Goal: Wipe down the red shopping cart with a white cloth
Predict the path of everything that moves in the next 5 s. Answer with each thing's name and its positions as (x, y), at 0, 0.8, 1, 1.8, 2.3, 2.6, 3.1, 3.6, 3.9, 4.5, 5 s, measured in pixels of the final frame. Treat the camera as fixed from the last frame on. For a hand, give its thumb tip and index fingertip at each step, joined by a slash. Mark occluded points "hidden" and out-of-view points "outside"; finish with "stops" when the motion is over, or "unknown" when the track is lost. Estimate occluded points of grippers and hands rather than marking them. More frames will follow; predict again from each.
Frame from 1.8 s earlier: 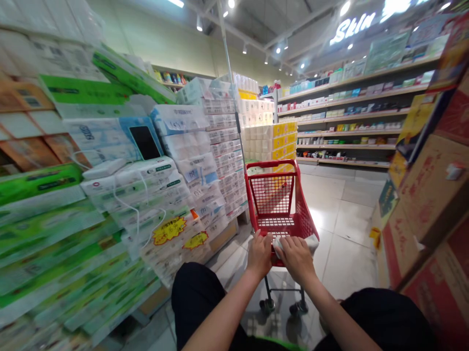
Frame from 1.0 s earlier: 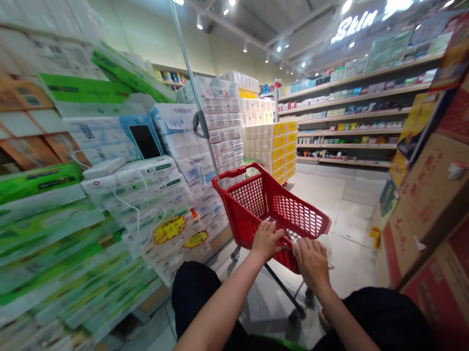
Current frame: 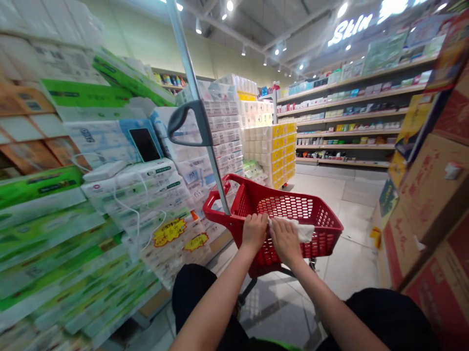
white cloth: (297, 230) (317, 228) (291, 229) (316, 228) (288, 223) (293, 220) (288, 226) (290, 217) (283, 221) (296, 225) (262, 216)
left hand: (268, 226)/(266, 221) (274, 231)/(268, 215) (266, 225)/(267, 214) (273, 233)/(267, 214) (274, 223)/(274, 220) (278, 219)/(279, 204) (284, 214)/(285, 211) (265, 198)/(268, 198) (262, 202)/(265, 202) (252, 196)/(246, 206) (288, 209)/(282, 206)
right hand: (275, 230)/(272, 220) (311, 231)/(310, 222) (274, 231)/(269, 218) (314, 234)/(312, 221) (298, 228)/(293, 211) (300, 226)/(297, 206) (310, 235)/(302, 208) (347, 216)/(314, 210) (320, 217)/(306, 213) (346, 211)/(340, 204) (270, 238)/(283, 215)

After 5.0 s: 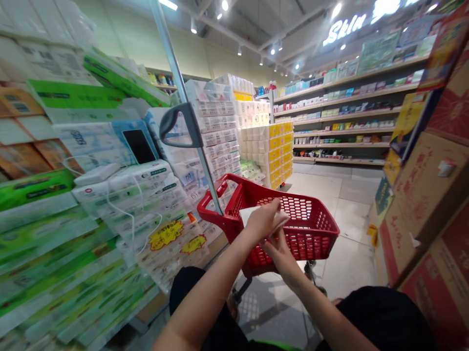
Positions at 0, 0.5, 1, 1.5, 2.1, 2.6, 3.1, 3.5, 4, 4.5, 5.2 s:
red shopping cart: (268, 222) (268, 222) (267, 221) (264, 221) (262, 219) (259, 221) (260, 220) (260, 222) (262, 222) (263, 222) (259, 221)
white cloth: (258, 216) (272, 226) (272, 229) (237, 221) (291, 241) (230, 217) (278, 237) (264, 236) (246, 225) (313, 242) (300, 247)
left hand: (284, 209)/(278, 207) (274, 233)/(274, 234) (266, 229)/(270, 223) (235, 222)/(235, 213) (287, 249)/(288, 233) (226, 221)/(229, 211) (271, 241)/(275, 227) (240, 220)/(239, 217) (243, 218)/(242, 211) (244, 218)/(242, 222) (238, 216)/(236, 221)
right hand: (266, 239)/(279, 216) (289, 245)/(283, 239) (317, 226)/(316, 234) (311, 229)/(310, 237) (305, 240)/(302, 233) (303, 238)/(301, 226) (294, 234)/(293, 218) (269, 235)/(270, 232) (249, 224)/(251, 224) (320, 246)/(317, 241) (307, 248)/(303, 241)

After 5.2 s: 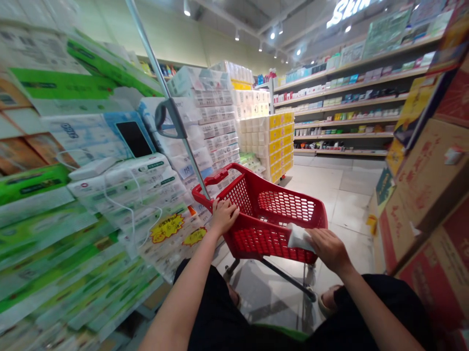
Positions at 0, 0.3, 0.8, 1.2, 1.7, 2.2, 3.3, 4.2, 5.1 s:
red shopping cart: (260, 214) (260, 214) (261, 214) (264, 215) (267, 219) (270, 214) (270, 199) (279, 193) hidden
white cloth: (301, 238) (314, 235) (311, 235) (290, 260) (285, 263) (292, 245) (276, 210) (256, 209) (242, 205)
left hand: (239, 209)/(237, 213) (241, 211)/(239, 215) (235, 208)/(237, 206) (236, 209)/(232, 198) (238, 203)/(237, 195) (272, 224)/(268, 218) (252, 213)/(253, 216) (252, 217)/(247, 212) unknown
right hand: (309, 239)/(305, 232) (327, 233)/(318, 225) (323, 231)/(316, 224) (302, 255)/(298, 253) (296, 267)/(293, 257) (303, 239)/(303, 240) (283, 206)/(282, 205) (266, 207)/(263, 204) (242, 209)/(238, 200)

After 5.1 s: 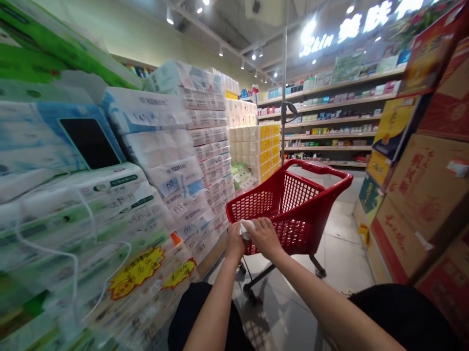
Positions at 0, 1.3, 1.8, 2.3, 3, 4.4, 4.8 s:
white cloth: (248, 228) (260, 231) (262, 231) (271, 229) (281, 228) (269, 233) (274, 232)
right hand: (247, 234)/(242, 222) (268, 240)/(261, 230) (262, 241)/(258, 234) (273, 237)/(269, 234) (278, 225)/(281, 217) (272, 241)/(258, 227) (276, 241)/(262, 227)

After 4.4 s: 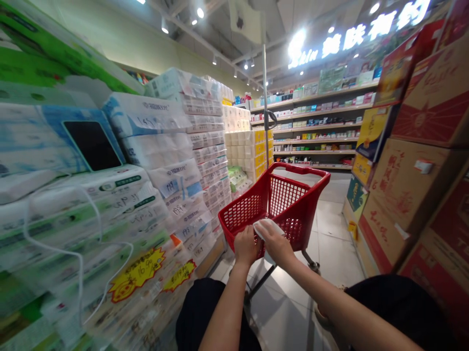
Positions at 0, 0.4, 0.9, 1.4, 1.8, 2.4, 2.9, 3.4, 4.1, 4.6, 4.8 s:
red shopping cart: (275, 212) (273, 211) (273, 211) (271, 213) (266, 215) (267, 218) (268, 217) (267, 217) (273, 212) (275, 211) (276, 209)
white cloth: (268, 228) (273, 226) (285, 221) (275, 225) (295, 215) (299, 214) (304, 214) (286, 220) (277, 227) (295, 216) (275, 229)
left hand: (258, 236)/(256, 231) (256, 236)/(253, 233) (254, 235)/(252, 234) (254, 231)/(254, 225) (259, 235)/(258, 223) (252, 235)/(252, 228) (257, 237)/(256, 226) (258, 242)/(258, 225) (264, 243)/(269, 221) (254, 238)/(254, 235) (260, 238)/(259, 228)
right hand: (271, 235)/(258, 223) (275, 235)/(262, 222) (284, 225)/(273, 213) (278, 234)/(263, 219) (292, 224)/(279, 209) (301, 220)/(288, 204) (302, 222)/(293, 203) (289, 228)/(274, 214) (276, 233)/(265, 217) (293, 222)/(282, 207) (274, 236)/(263, 219)

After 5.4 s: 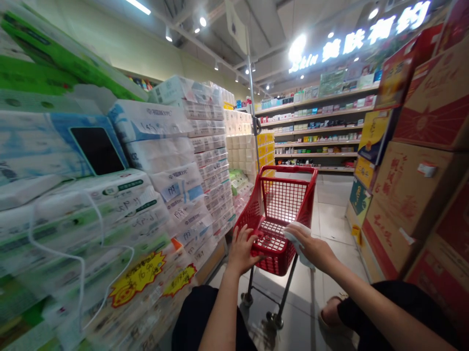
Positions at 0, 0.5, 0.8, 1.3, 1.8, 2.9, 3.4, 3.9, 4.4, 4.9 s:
red shopping cart: (276, 219) (284, 218) (283, 216) (277, 218) (273, 218) (292, 222) (288, 223) (288, 223) (284, 214) (271, 214)
white cloth: (298, 239) (319, 250) (304, 252) (318, 259) (318, 260) (307, 267) (331, 263) (324, 266) (328, 235) (329, 243)
left hand: (264, 256)/(261, 238) (281, 254)/(280, 244) (280, 255)/(280, 243) (297, 263)/(295, 253) (297, 264)/(296, 253) (290, 262)/(290, 266) (289, 266)/(288, 266) (291, 269)/(289, 253) (288, 251)/(288, 245) (294, 258)/(290, 244)
right hand: (298, 244)/(286, 231) (324, 269)/(305, 242) (307, 267)/(288, 242) (322, 266)/(304, 244) (321, 264)/(304, 245) (308, 267)/(293, 257) (332, 262)/(315, 248) (328, 273)/(310, 249) (332, 243)/(324, 228) (329, 240)/(323, 228)

